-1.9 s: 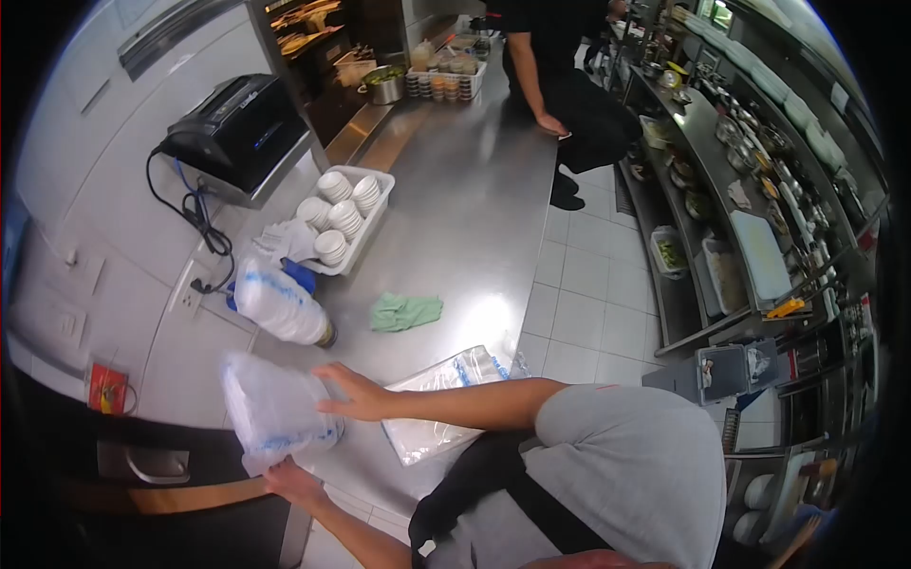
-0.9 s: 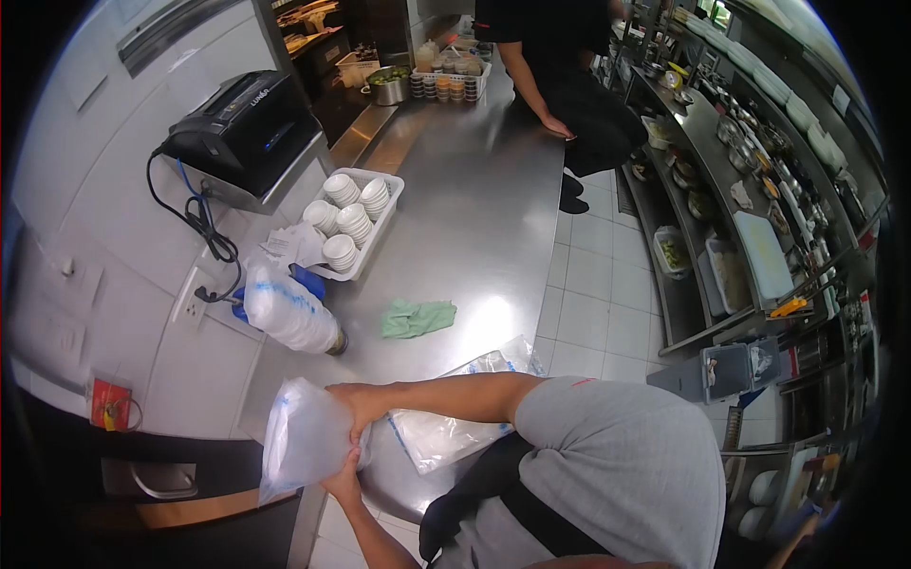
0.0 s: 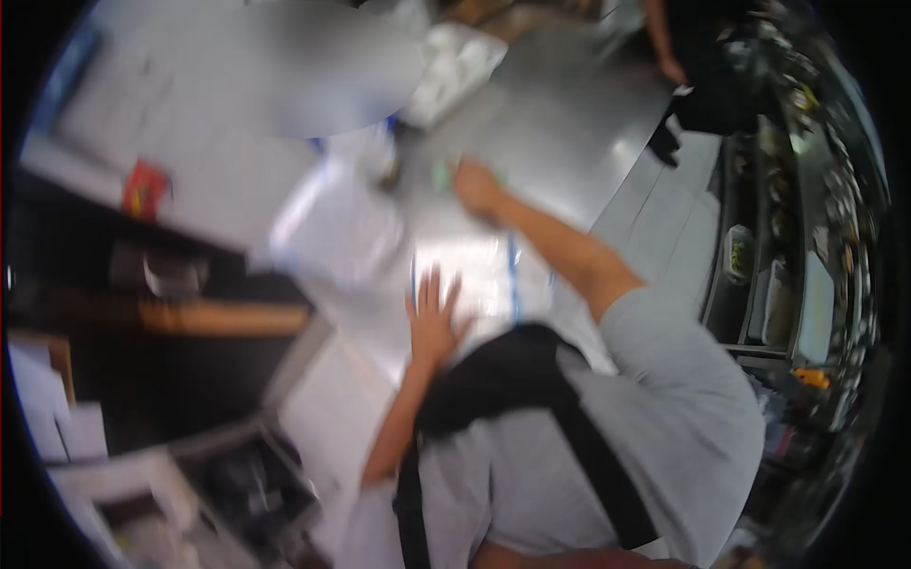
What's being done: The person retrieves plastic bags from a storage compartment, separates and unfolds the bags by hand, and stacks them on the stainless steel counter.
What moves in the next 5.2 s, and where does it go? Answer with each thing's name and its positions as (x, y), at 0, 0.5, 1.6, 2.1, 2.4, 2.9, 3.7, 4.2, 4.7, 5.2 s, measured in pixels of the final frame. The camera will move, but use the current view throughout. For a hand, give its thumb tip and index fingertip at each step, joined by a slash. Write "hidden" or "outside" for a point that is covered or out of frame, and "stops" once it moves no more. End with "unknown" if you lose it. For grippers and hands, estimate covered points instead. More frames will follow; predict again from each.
flat stack of plastic bags: (477, 277) (475, 259) (538, 203) (590, 124) (598, 110) (576, 103) (577, 86) (570, 108) (562, 151) (510, 242)
left hand: (473, 316)/(457, 279) (480, 295)/(433, 263) (468, 250)/(459, 247) (535, 150)/(512, 150) (529, 138)/(502, 140) (514, 123)/(496, 129) (510, 110)/(496, 117) (479, 121)/(473, 128) (432, 173)/(429, 179) (401, 242)/(416, 238)
right hand: (457, 182)/(451, 164) (526, 236)/(527, 217) (536, 195)/(541, 193) (565, 174)/(548, 156) (574, 159)/(556, 147) (550, 156)/(541, 149) (561, 143)/(547, 136) (553, 163)/(539, 159) (566, 166)/(545, 165) (540, 235)/(527, 221)

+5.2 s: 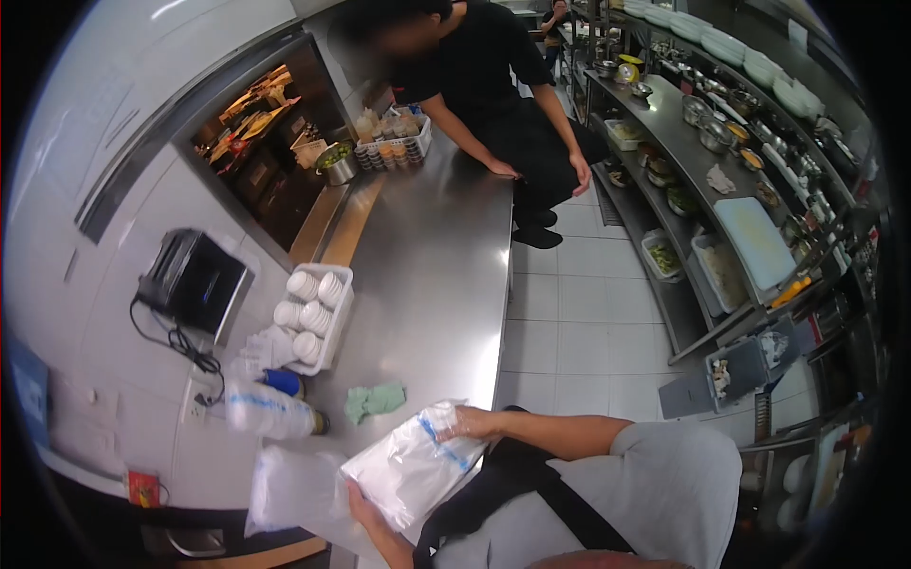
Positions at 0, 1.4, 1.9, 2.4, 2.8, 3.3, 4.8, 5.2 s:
flat stack of plastic bags: (413, 464) (427, 522) (406, 493) (398, 503) (400, 491) (399, 493) (398, 504) (409, 485)
left hand: (348, 481)/(360, 470) (374, 509)/(366, 501) (377, 519)/(357, 512) (384, 530)/(367, 528) (388, 522)/(371, 517) (389, 520)/(374, 513) (364, 508)/(370, 508) (378, 482)/(365, 476)
right hand: (436, 442)/(427, 428) (443, 499)/(439, 492) (414, 460)/(412, 450) (413, 471)/(396, 453) (376, 410)/(372, 397) (409, 480)/(376, 463) (394, 471)/(398, 466) (413, 449)/(403, 421)

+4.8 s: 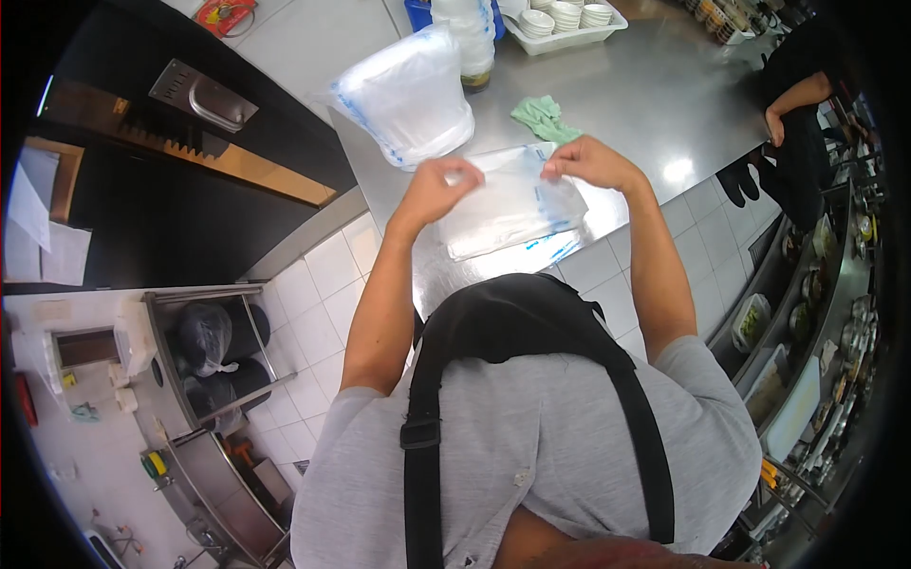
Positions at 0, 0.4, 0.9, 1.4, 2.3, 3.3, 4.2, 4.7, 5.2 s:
flat stack of plastic bags: (510, 201) (513, 201) (521, 204) (406, 193) (522, 206) (556, 216) (567, 220) (561, 228) (551, 230)
clear wrapper with blue print: (538, 248) (538, 248) (538, 248) (485, 222) (530, 148) stops
single translucent plastic bag: hidden hidden hidden hidden hidden hidden (554, 148) (643, 78) (518, 181)
left hand: (482, 169)/(475, 178) (494, 169)/(488, 153) (493, 183)/(490, 173) (390, 223)/(385, 208) (526, 257)/(489, 204) (528, 202)/(520, 154) (569, 204)/(574, 178) (554, 208)/(550, 178) (321, 178)/(324, 162)
right hand: (548, 169)/(548, 171) (552, 177)/(568, 150) (575, 174)/(583, 161) (547, 209)/(551, 203) (562, 138)/(564, 126) (586, 179)/(580, 177) (592, 141)/(590, 138) (695, 13)/(692, 9) (626, 50)/(621, 52)

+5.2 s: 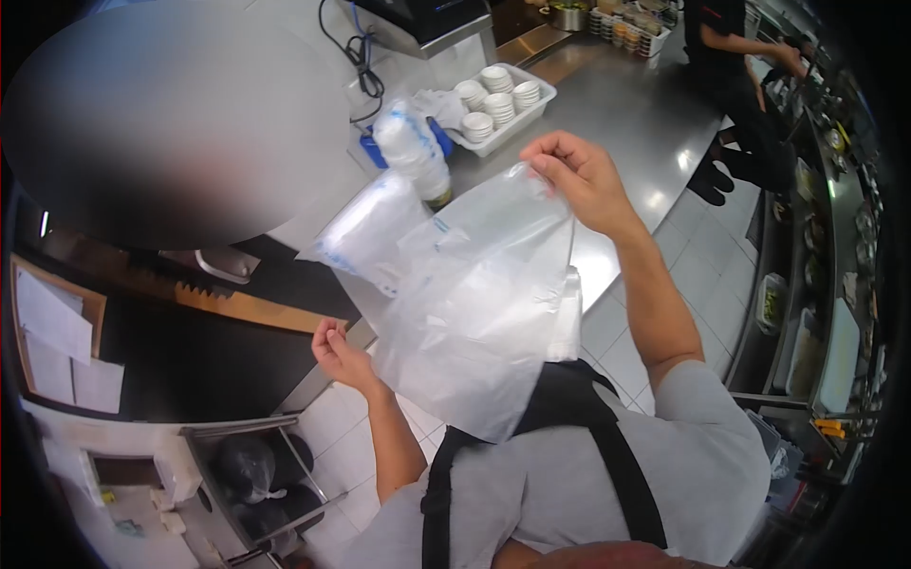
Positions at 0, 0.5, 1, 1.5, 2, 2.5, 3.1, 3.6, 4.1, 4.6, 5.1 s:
upright bundle of nested plastic bags: (370, 230) (370, 230) (370, 230) (370, 230) (370, 230) (370, 230) (379, 230) (376, 243) (389, 230) (382, 232) (382, 232)
green cloth: (501, 215) (501, 215) (501, 215) (501, 215) (501, 215) (501, 215) (501, 215) (501, 215) (493, 213) (524, 223) (524, 223)
single translucent plastic bag: (477, 306) (452, 330) (451, 320) (435, 332) (370, 268) (384, 236) (378, 227) (371, 241) (387, 230) hidden hidden
left hand: (330, 327)/(329, 312) (419, 256)/(410, 258) (441, 285)/(437, 277) (375, 309)/(394, 307) (308, 248)/(317, 249) (367, 276)/(372, 274) (349, 250)/(361, 249) (404, 275)/(379, 261) (418, 273)/(382, 263) (490, 339)/(485, 319) (499, 298)/(500, 295)
right hand: (532, 157)/(529, 159) (481, 216)/(485, 212) (474, 224)/(484, 231) (471, 240)/(473, 255) (392, 161)/(394, 167) (434, 219)/(434, 219) (405, 291)/(413, 244) (405, 275)/(393, 225) (507, 218)/(507, 212) (548, 318)/(549, 309) (543, 299)/(548, 282)

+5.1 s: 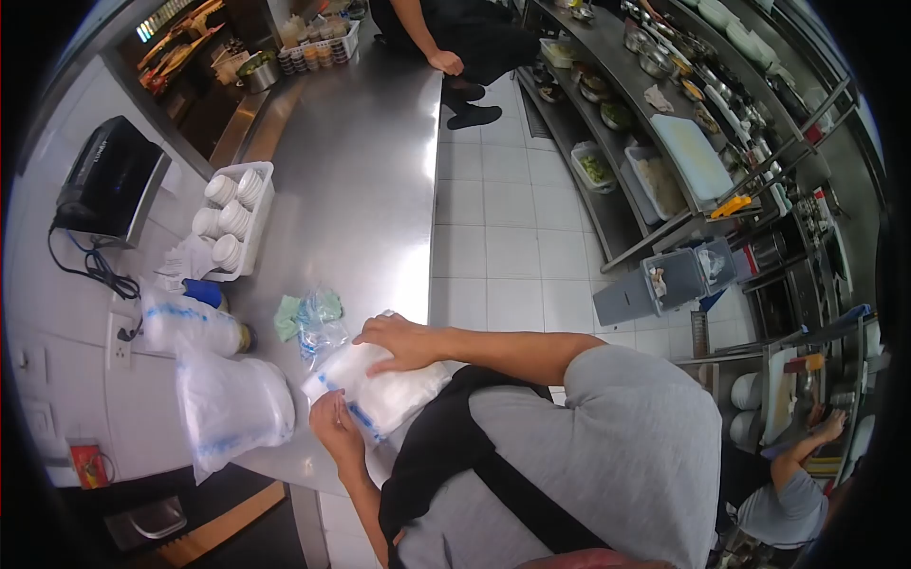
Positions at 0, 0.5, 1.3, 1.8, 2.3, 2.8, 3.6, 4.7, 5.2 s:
single translucent plastic bag: hidden hidden (284, 372) (260, 377) (243, 442) (246, 431) (284, 474) (230, 398) (218, 421)
left hand: (342, 399)/(340, 394) (320, 390)/(315, 391) (233, 348)/(232, 352) (209, 351)/(212, 372) (193, 416)/(195, 427) (221, 452)/(224, 446) (254, 504)/(274, 500) (223, 447)/(224, 439) (215, 468)/(204, 465)
right hand: (373, 371)/(368, 352) (363, 349)/(357, 348) (263, 274)/(264, 262) (240, 344)/(226, 309) (227, 356)/(228, 351) (221, 365)/(236, 369) (248, 393)/(257, 405) (227, 350)/(229, 351) (249, 383)/(221, 358)

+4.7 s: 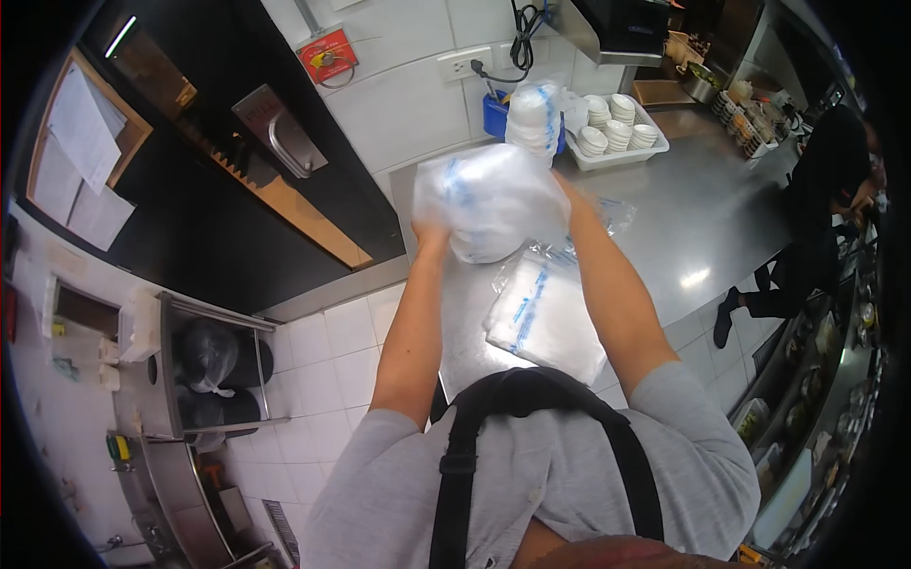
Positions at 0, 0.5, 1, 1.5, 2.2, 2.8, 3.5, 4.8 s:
upright bundle of nested plastic bags: (488, 206) (490, 189) (484, 189) (464, 193) (464, 203) stops
flat stack of plastic bags: (548, 316) (548, 316) (548, 316) (548, 316) (548, 316) (548, 316) (558, 322) (562, 340)
single translucent plastic bag: (488, 195) (486, 192) (483, 191) (466, 191) (465, 204) (460, 204) hidden hidden
left hand: (436, 201)/(443, 200) (448, 202)/(430, 187) (473, 232)/(441, 207) (452, 193)/(433, 175) (479, 257)/(460, 232) (473, 262)/(435, 237) (534, 330)/(530, 299) (588, 296)/(583, 292)
right hand: (529, 178)/(525, 179) (536, 213)/(533, 176) (491, 251)/(522, 221) (481, 163)/(488, 130) (486, 244)/(489, 209) (590, 250)/(600, 228) (586, 238)/(590, 228) (603, 309)/(605, 305)

